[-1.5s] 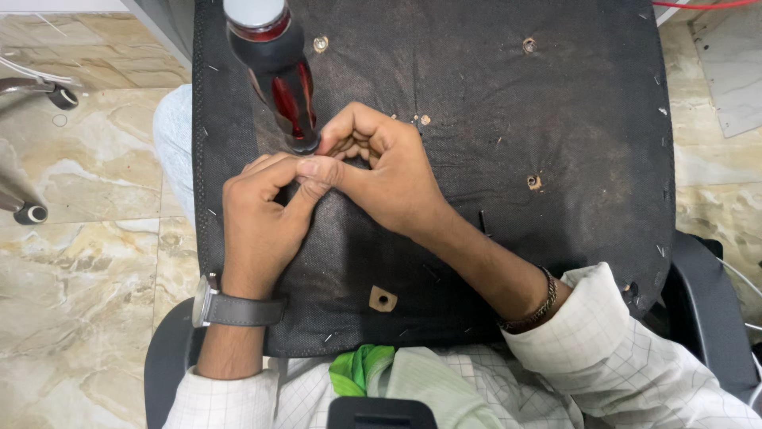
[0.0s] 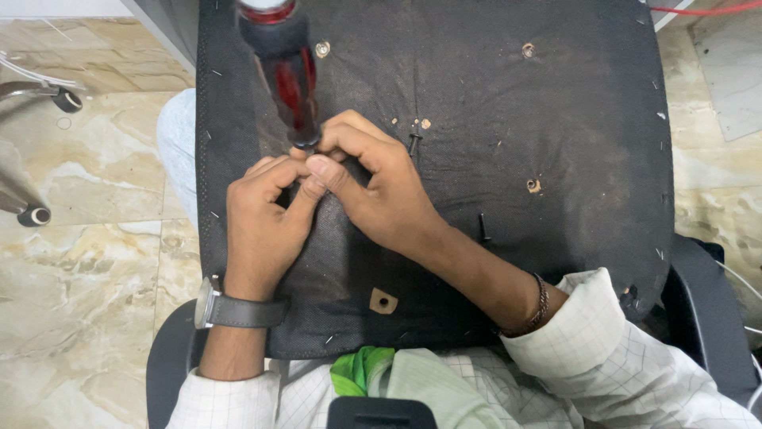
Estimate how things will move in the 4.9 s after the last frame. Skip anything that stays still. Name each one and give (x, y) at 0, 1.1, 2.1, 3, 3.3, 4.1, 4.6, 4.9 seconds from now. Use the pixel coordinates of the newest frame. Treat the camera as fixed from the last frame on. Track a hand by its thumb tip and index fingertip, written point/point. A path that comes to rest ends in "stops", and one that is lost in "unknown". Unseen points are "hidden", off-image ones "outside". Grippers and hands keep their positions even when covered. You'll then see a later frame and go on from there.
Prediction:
red and black screwdriver: (289, 77) (380, 66) (343, 82) (320, 101) (250, 147) (272, 99) (278, 79) (241, 106)
left hand: (327, 174)/(318, 166) (339, 195)/(325, 176) (326, 199)/(314, 179) (332, 198)/(319, 175) (326, 194)/(308, 191) (324, 201)/(317, 170) (335, 202)/(316, 182) (333, 190)/(312, 177)
right hand: (312, 168)/(311, 157) (336, 136)/(333, 127) (316, 158)/(317, 145) (313, 171)/(317, 163) (306, 185)/(310, 172) (307, 177)/(312, 171) (311, 168)/(307, 168) (308, 179)/(308, 166)

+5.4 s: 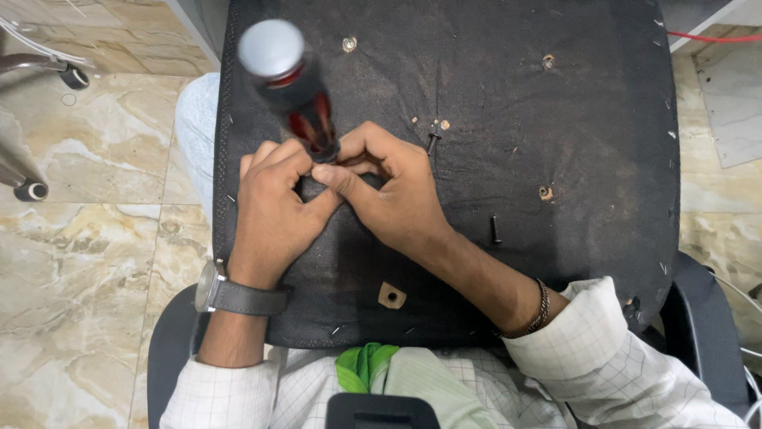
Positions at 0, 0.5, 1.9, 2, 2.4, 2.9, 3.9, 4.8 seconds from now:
red and black screwdriver: (298, 101) (290, 91) (311, 95) (312, 93) (377, 68) (343, 60) (504, 8) outside
black screw: hidden hidden hidden hidden hidden (342, 177) (354, 265) (354, 265)
left hand: (340, 185)/(322, 178) (347, 180)/(328, 172) (348, 183)/(329, 176) (347, 184)/(324, 179) (347, 181)/(335, 171) (348, 190)/(337, 175) (338, 3)/outside (355, 96)/(346, 60)
right hand: (323, 172)/(329, 163) (326, 165)/(326, 161) (329, 168)/(341, 163) (327, 169)/(338, 169) (332, 163)/(328, 148) (348, 141)/(350, 135) (434, 68)/(436, 65) (354, 32)/(354, 5)

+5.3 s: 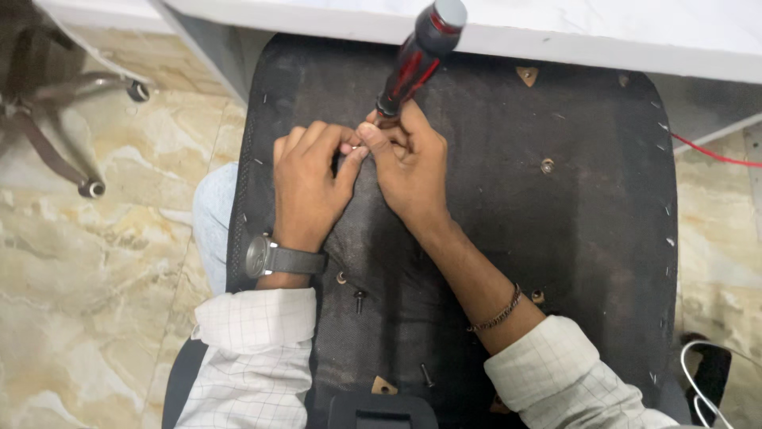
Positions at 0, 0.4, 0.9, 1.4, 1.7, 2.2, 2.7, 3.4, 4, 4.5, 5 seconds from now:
red and black screwdriver: (412, 69) (408, 82) (383, 85) (338, 73) (360, 57) (375, 75) (381, 60) (373, 59) (377, 81) (355, 86) (350, 87)
left hand: (366, 149)/(356, 145) (358, 150)/(349, 143) (354, 152)/(352, 136) (341, 139)/(334, 128) (354, 146)/(340, 135) (355, 148)/(343, 142) (357, 142)/(346, 137) (358, 146)/(351, 138) (353, 145)/(344, 142) stops
right hand: (369, 129)/(372, 112) (358, 130)/(364, 125) (350, 133)/(366, 138) (331, 122)/(345, 122) (342, 121)/(351, 122) (343, 128)/(356, 124) (356, 124)/(348, 121) (354, 125)/(351, 127) (352, 127)/(350, 122) (345, 125)/(354, 123) (345, 129)/(349, 129)

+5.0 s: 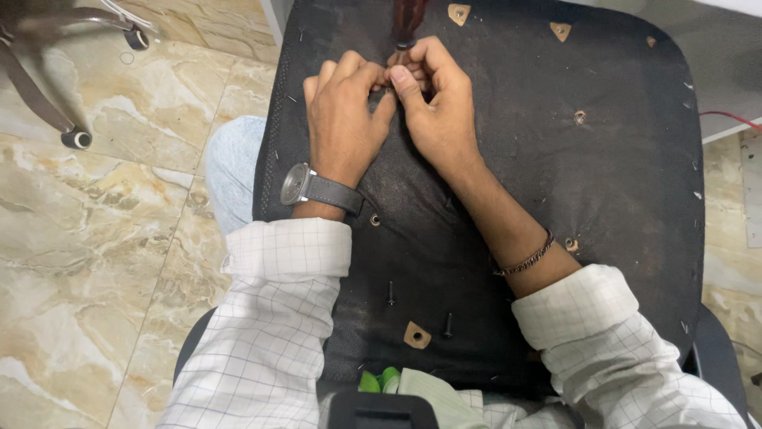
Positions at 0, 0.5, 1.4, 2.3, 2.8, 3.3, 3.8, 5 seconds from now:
red and black screwdriver: (407, 21) outside outside outside (497, 1) (526, 22) (505, 31) (512, 32)
left hand: (393, 92)/(384, 80) (396, 87)/(383, 87) (405, 88)/(397, 76) (408, 82)/(397, 78) (401, 87)/(389, 78) (404, 89)/(390, 83) (386, 98)/(379, 89) (442, 152)/(428, 93)
right hand: (393, 67)/(397, 68) (392, 65)/(405, 70) (409, 58)/(402, 47) (413, 52)/(416, 51) (432, 47)/(438, 40) (436, 42)/(440, 40) (423, 47)/(417, 49) (457, 65)/(457, 67)

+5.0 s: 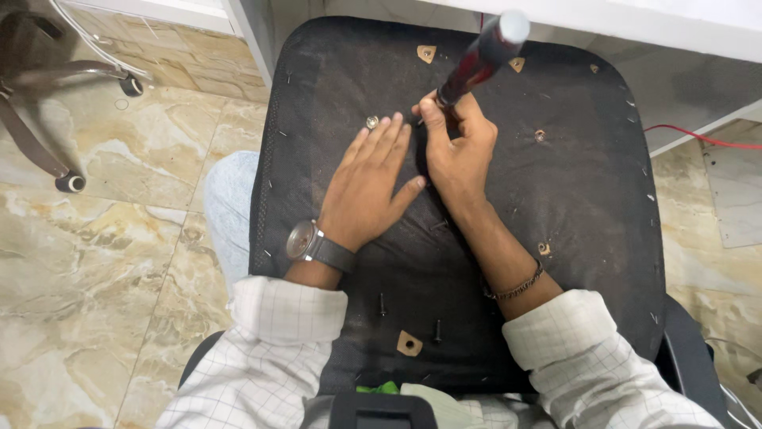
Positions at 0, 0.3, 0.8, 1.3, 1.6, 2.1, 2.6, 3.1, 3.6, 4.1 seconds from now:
red and black screwdriver: (474, 67) (509, 70) (457, 54) (446, 73) (436, 71) (418, 70) (388, 78) (392, 79) (375, 78) (358, 82)
left hand: (421, 180)/(404, 125) (418, 185)/(400, 136) (395, 135)/(383, 112) (382, 114)/(369, 102) (384, 116)/(371, 104) (375, 119)/(368, 112) (373, 121)/(359, 112) (375, 119)/(365, 109) (371, 117)/(359, 109) (367, 116)/(356, 104)
right hand: (426, 99)/(427, 101) (453, 106)/(453, 109) (401, 69)/(399, 72) (394, 93)/(390, 96) (393, 92)/(388, 95) (381, 94)/(380, 101) (360, 108)/(386, 110) (366, 104)/(380, 112) (359, 104)/(378, 116) (355, 104)/(369, 105)

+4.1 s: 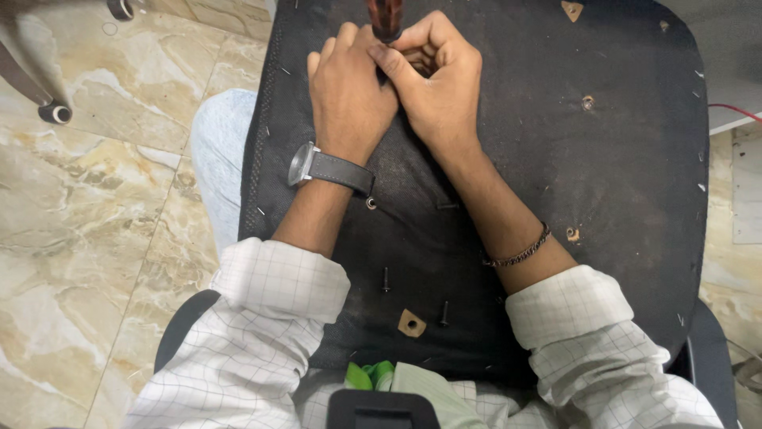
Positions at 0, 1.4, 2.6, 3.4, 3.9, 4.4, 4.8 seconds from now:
red and black screwdriver: (385, 19) outside outside outside outside outside outside
left hand: (388, 65)/(378, 49) (388, 55)/(381, 46) (396, 58)/(384, 55) (398, 53)/(381, 52) (391, 47)/(386, 52) (401, 53)/(381, 63) (406, 58)/(395, 54)
right hand: (378, 45)/(394, 48) (384, 43)/(394, 45) (396, 46)/(391, 45) (393, 47)/(396, 47) (396, 40)/(419, 33) (400, 33)/(418, 38) (412, 31)/(414, 36)

